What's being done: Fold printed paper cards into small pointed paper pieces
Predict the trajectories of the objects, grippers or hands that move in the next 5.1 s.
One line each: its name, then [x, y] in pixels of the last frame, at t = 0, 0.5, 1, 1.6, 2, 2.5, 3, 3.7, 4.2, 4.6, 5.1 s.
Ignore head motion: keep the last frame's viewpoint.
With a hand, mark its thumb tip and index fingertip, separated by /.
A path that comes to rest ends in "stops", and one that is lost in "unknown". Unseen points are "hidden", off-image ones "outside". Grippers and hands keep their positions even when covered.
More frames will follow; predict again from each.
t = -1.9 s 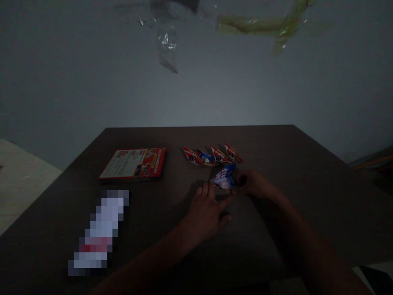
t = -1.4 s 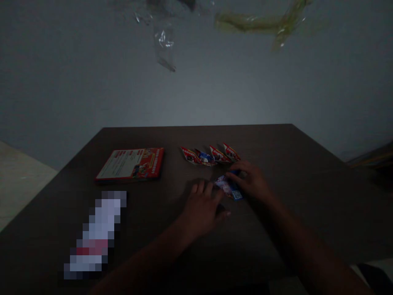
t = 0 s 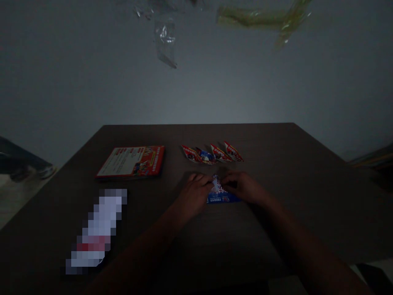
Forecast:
left hand: [210, 192]/[217, 189] [215, 206]/[217, 191] [216, 202]/[217, 193] [216, 200]/[216, 193] [216, 203]/[215, 193] [215, 193]/[214, 193] [216, 192]/[213, 191] [215, 190]/[209, 189] [210, 189]/[204, 190] [206, 190]/[199, 191] [201, 191]/[195, 194]
right hand: [225, 187]/[221, 188] [223, 200]/[215, 186] [223, 204]/[218, 190] [227, 202]/[221, 195] [228, 197]/[222, 195] [222, 195]/[219, 194] [221, 192]/[220, 192] [219, 190]/[223, 190] [220, 190]/[223, 189] [222, 189]/[227, 189] [228, 189]/[232, 190]

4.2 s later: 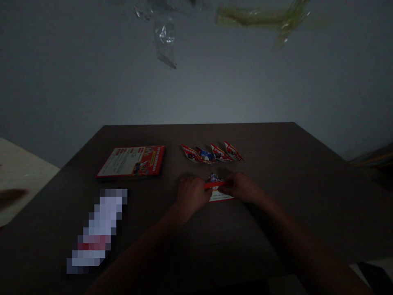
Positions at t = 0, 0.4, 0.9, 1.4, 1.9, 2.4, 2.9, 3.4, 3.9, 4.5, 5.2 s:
folded printed paper card: [217, 189] [216, 189] [216, 189] [215, 190] [217, 188] [217, 187] [219, 184] [220, 182] [218, 181] [215, 178] [212, 173]
left hand: [210, 189]/[204, 190] [206, 190]/[199, 191] [201, 190]/[195, 193] [197, 192]/[194, 194] [200, 188]/[203, 186] [214, 198]/[212, 187] [214, 198]/[217, 183] [214, 190]/[217, 183] [209, 184]/[213, 181] [208, 182]/[212, 180] [204, 176]/[201, 169]
right hand: [220, 189]/[223, 189] [222, 189]/[227, 189] [228, 188]/[232, 189] [236, 188]/[237, 188] [234, 185]/[230, 180] [228, 183]/[225, 176] [229, 180]/[227, 174] [229, 179]/[225, 173] [227, 174]/[224, 171] [220, 178]/[220, 175] [230, 169]/[230, 167]

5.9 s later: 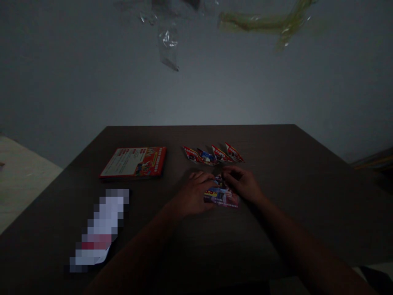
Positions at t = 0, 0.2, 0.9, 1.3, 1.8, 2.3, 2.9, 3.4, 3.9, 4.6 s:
folded printed paper card: [220, 193] [220, 193] [221, 193] [220, 194] [217, 190] [214, 184] stops
left hand: [216, 205]/[220, 187] [215, 208]/[219, 186] [216, 204]/[221, 184] [216, 208]/[220, 188] [214, 202]/[216, 192] [212, 194]/[213, 191] [211, 190]/[211, 188] [213, 189]/[208, 187] [211, 189]/[202, 187] [205, 189]/[197, 190]
right hand: [224, 176]/[222, 171] [225, 176]/[222, 170] [226, 180]/[223, 169] [225, 182]/[221, 173] [222, 186]/[218, 182] [221, 194]/[216, 190] [218, 190]/[216, 189] [217, 188]/[216, 187] [218, 188]/[218, 183] [222, 189]/[222, 182]

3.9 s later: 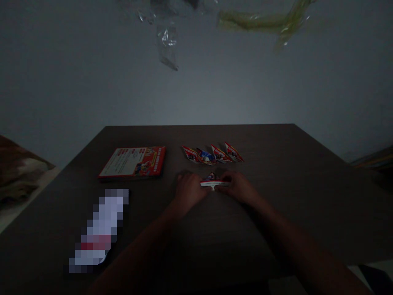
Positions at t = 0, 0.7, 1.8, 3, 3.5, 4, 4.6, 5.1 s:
left hand: [211, 188]/[202, 187] [205, 189]/[197, 189] [196, 190]/[191, 192] [207, 192]/[210, 186] [208, 192]/[211, 186] [210, 193]/[212, 188] [210, 193]/[215, 185] [215, 190]/[217, 187]
right hand: [218, 188]/[218, 182] [222, 188]/[222, 181] [231, 190]/[231, 182] [229, 183]/[229, 184] [224, 188]/[222, 185] [224, 188]/[222, 186] [226, 187]/[224, 183] [229, 184]/[226, 178]

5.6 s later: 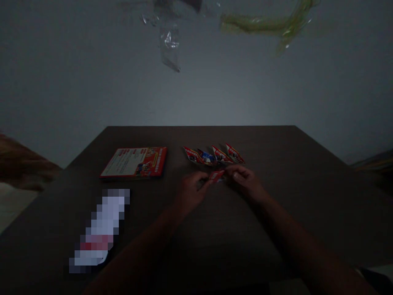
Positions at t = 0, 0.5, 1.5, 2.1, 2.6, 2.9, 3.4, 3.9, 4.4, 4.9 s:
folded printed paper card: [216, 176] [217, 186] [217, 190] [219, 205] [218, 202] [216, 189] [216, 179] [216, 181] [215, 173] [213, 183]
left hand: [212, 182]/[212, 180] [218, 185]/[217, 181] [218, 185]/[217, 188] [216, 188]/[210, 198] [213, 179]/[209, 195] [219, 184]/[218, 196] [223, 189]/[222, 200] [214, 183]/[207, 188] [206, 178]/[205, 167] [205, 179]/[207, 181]
right hand: [230, 175]/[226, 172] [220, 188]/[219, 188] [222, 181]/[220, 188] [219, 191]/[221, 200] [220, 186]/[220, 195] [221, 179]/[218, 182] [221, 179]/[221, 177] [222, 180]/[223, 179] [225, 185]/[221, 182] [223, 188]/[219, 187]

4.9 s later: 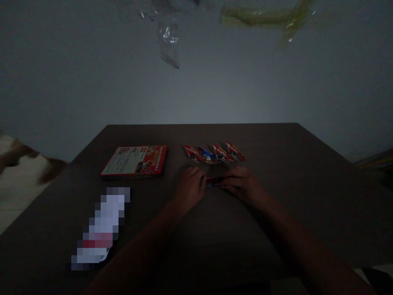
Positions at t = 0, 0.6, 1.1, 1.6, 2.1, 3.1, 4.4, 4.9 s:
folded printed paper card: [214, 181] [213, 182] [213, 182] [216, 183] [216, 182] [215, 180] [221, 178] [221, 178]
left hand: [206, 177]/[207, 179] [202, 177]/[206, 173] [208, 193]/[214, 187] [209, 190]/[213, 189] [211, 188]/[212, 185] [206, 186]/[206, 184] [216, 195]/[221, 183] [217, 195]/[222, 182]
right hand: [224, 187]/[219, 186] [224, 187]/[219, 185] [222, 197]/[218, 191] [218, 196]/[214, 194] [218, 196]/[214, 196] [217, 192]/[209, 187] [221, 187]/[215, 184] [222, 185]/[217, 179]

